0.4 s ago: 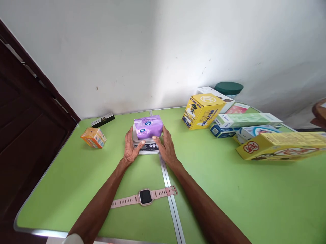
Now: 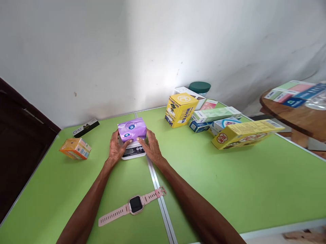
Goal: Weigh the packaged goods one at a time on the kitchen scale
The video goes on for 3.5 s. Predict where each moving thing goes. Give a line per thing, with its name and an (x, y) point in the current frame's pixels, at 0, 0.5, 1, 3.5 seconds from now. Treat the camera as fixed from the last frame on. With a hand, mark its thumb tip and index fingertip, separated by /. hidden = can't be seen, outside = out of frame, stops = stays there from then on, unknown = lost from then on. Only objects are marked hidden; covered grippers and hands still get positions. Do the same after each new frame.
purple tissue pack: (132, 129) (167, 133) (209, 142) (210, 132)
left hand: (132, 140)/(122, 130) (164, 145)/(154, 131) (198, 153)/(194, 136) (63, 153)/(76, 150)
right hand: (138, 137)/(140, 128) (177, 141)/(178, 134) (222, 149)/(223, 149) unknown

